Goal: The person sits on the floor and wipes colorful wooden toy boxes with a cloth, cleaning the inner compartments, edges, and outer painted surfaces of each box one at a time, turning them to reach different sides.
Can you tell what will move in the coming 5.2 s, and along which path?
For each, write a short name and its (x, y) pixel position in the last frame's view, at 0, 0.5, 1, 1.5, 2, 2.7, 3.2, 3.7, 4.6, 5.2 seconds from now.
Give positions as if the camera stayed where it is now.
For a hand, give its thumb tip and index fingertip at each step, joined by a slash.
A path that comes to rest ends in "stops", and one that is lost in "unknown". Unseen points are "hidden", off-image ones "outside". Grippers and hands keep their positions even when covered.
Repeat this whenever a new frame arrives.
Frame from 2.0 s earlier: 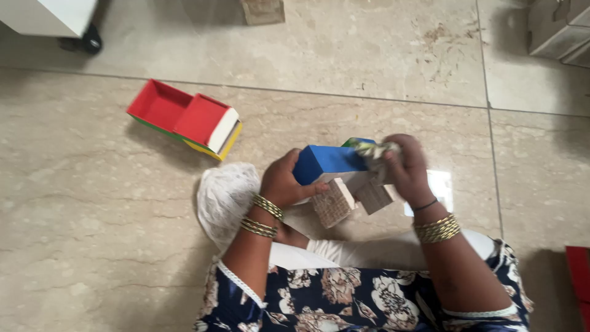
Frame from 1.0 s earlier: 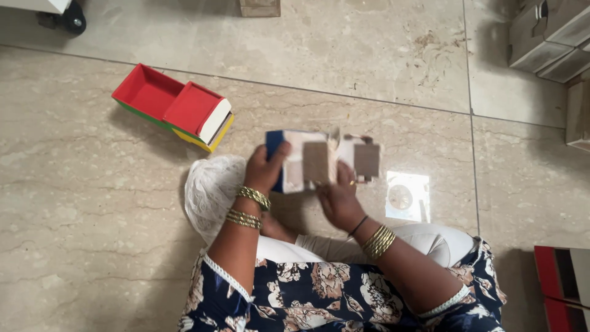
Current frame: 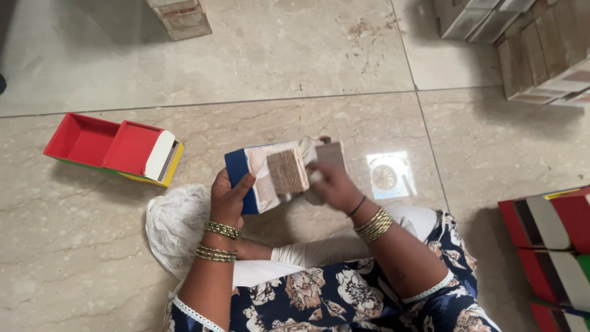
blue, green and yellow wooden toy truck: (281, 173) (298, 180) (298, 180) (295, 178) (279, 172) (277, 171) (274, 161) (284, 165) (277, 160) (286, 179)
small beige wiping cloth: (313, 166) (304, 165) (292, 172) (298, 191) (304, 164) (303, 153) (319, 181) (285, 169) (301, 149) (345, 156)
left hand: (252, 175)/(248, 166) (287, 187)/(273, 171) (277, 179)/(270, 169) (261, 177)/(240, 156) (253, 174)/(225, 154) (246, 174)/(232, 163) (219, 166)/(224, 166) (225, 165)/(228, 167) (220, 162)/(228, 165) (235, 167)/(225, 161)
right hand: (316, 179)/(310, 163) (313, 178)/(308, 155) (308, 188)/(297, 166) (321, 212)/(299, 207) (293, 196)/(286, 180) (304, 182)/(300, 163) (333, 193)/(318, 173) (298, 189)/(278, 178) (307, 170)/(296, 146) (342, 159)/(344, 141)

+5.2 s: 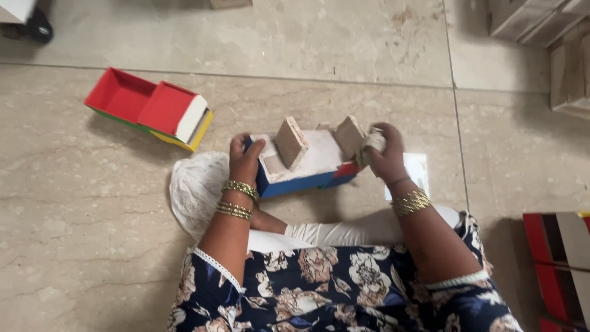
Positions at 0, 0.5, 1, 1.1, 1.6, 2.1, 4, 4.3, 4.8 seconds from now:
blue, green and yellow wooden toy truck: (309, 160) (304, 157) (305, 160) (302, 156) (314, 148) (319, 149) (324, 168) stops
small beige wiping cloth: (372, 145) (365, 157) (354, 154) (355, 155) (389, 135) (344, 143) outside (347, 185) (523, 205)
left hand: (261, 141)/(252, 134) (266, 145)/(258, 134) (281, 160)/(269, 135) (279, 153)/(260, 128) (303, 175)/(281, 152) (308, 193)/(294, 164) (293, 170)/(276, 156) (293, 172)/(281, 158) (295, 169)/(286, 157)
right hand: (368, 147)/(373, 129) (366, 145)/(365, 140) (354, 154)/(359, 135) (354, 155)/(356, 141) (380, 142)/(387, 132) (339, 146)/(343, 121) (530, 264)/(562, 275) (368, 200)/(362, 189) (439, 210)/(444, 195)

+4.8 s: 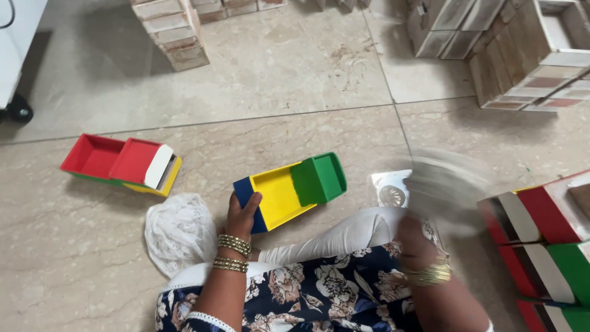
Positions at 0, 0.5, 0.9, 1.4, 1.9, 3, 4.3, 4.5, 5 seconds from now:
blue, green and yellow wooden toy truck: (289, 192) (294, 190) (296, 193) (298, 193) (299, 193) (292, 199) (273, 189) (284, 186) (318, 171)
small beige wiping cloth: (442, 189) (367, 188) (321, 187) (284, 187) (292, 201) (339, 204) (298, 159) (303, 158) (309, 150)
left hand: (259, 196)/(251, 187) (265, 194)/(253, 185) (268, 196)/(257, 186) (269, 198)/(256, 183) (270, 201)/(259, 184) (263, 203)/(253, 191) (259, 208)/(240, 185) (273, 208)/(255, 182) (312, 179)/(293, 148)
right hand: (381, 208)/(380, 193) (458, 243)/(471, 238) (338, 204)/(332, 194) (275, 217)/(268, 206) (298, 213)/(299, 209) (341, 211)/(347, 200) (297, 172)/(303, 162) (302, 167)/(302, 158) (314, 166)/(310, 147)

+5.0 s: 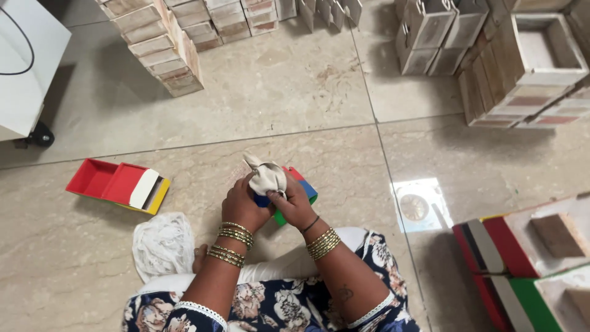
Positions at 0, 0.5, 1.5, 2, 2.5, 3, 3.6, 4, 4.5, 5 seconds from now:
blue, green and yellow wooden toy truck: (279, 196) (265, 202) (248, 221) (246, 217) (264, 208) (262, 206) (242, 203) (235, 202) (236, 206) (246, 209)
small beige wiping cloth: (266, 177) (280, 176) (285, 188) (281, 188) (278, 187) (309, 170) (233, 200) (293, 195) (249, 200) (293, 190)
left hand: (273, 203)/(255, 174) (263, 219)/(240, 192) (250, 245)/(233, 213) (244, 239)/(226, 207) (240, 224)/(230, 196) (236, 222)/(226, 194) (232, 223)/(215, 196) (229, 221)/(215, 193) (230, 224)/(217, 194) (225, 223)/(227, 196)
right hand: (271, 192)/(268, 175) (281, 183)/(282, 179) (282, 194)/(290, 187) (278, 200)/(280, 188) (277, 192)/(277, 188) (313, 174)/(316, 175) (239, 225)/(230, 207) (290, 188)/(285, 180) (255, 204)/(245, 195) (292, 179)/(293, 169)

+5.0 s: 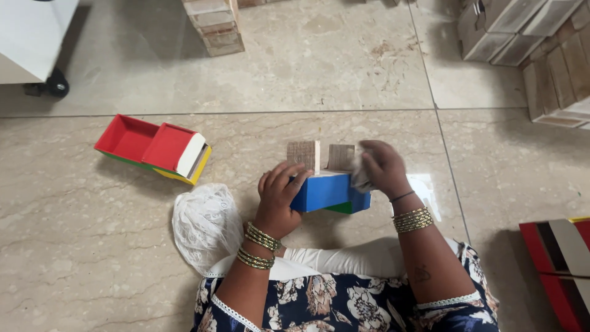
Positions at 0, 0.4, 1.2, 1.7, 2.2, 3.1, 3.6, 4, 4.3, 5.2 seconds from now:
blue, green and yellow wooden toy truck: (328, 187) (314, 182) (304, 179) (314, 187) (327, 192) (325, 196) (322, 194) (310, 180) (307, 176) (314, 179)
small beige wiping cloth: (361, 172) (342, 188) (331, 202) (329, 184) (367, 167) (344, 179) (340, 175) (326, 157) (345, 216) (335, 209)
left hand: (298, 201)/(310, 170) (278, 190)/(269, 155) (279, 179)/(254, 160) (294, 189)/(268, 154) (313, 203)/(287, 158) (316, 207)/(298, 165) (312, 200)/(293, 164) (291, 180)/(274, 161) (288, 175)/(272, 161) (294, 182)/(272, 159)
right hand: (363, 159)/(362, 148) (338, 171)/(342, 171) (333, 182)/(335, 184) (329, 188)/(338, 167) (372, 154)/(372, 152) (361, 182)/(346, 180) (347, 176)/(334, 177) (326, 190)/(319, 172) (339, 218)/(325, 205) (350, 219)/(330, 205)

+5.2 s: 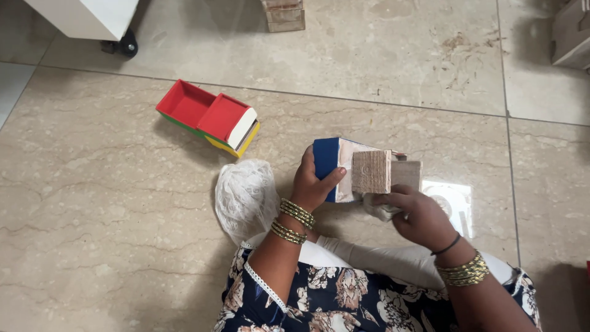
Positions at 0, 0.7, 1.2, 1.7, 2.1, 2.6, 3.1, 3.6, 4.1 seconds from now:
blue, green and yellow wooden toy truck: (362, 172) (353, 167) (362, 175) (357, 181) (355, 176) (355, 179) (363, 189) (378, 187) (376, 183)
small beige wiping cloth: (380, 206) (360, 208) (389, 170) (394, 178) (361, 212) (391, 172) (403, 180) (416, 175) (397, 182)
left hand: (342, 171)/(322, 144) (327, 160)/(312, 146) (338, 171)/(322, 147) (336, 179)/(321, 153) (331, 167)/(315, 149) (332, 168)/(317, 150) (347, 189)/(339, 154) (354, 200)/(351, 165) (347, 204)/(347, 172)
right hand: (395, 219)/(376, 201) (366, 225)/(361, 204) (376, 205)/(372, 190) (387, 195)/(397, 165) (372, 221)/(358, 201) (382, 199)/(378, 190) (403, 194)/(406, 169) (415, 186)/(421, 164) (397, 187)/(393, 173)

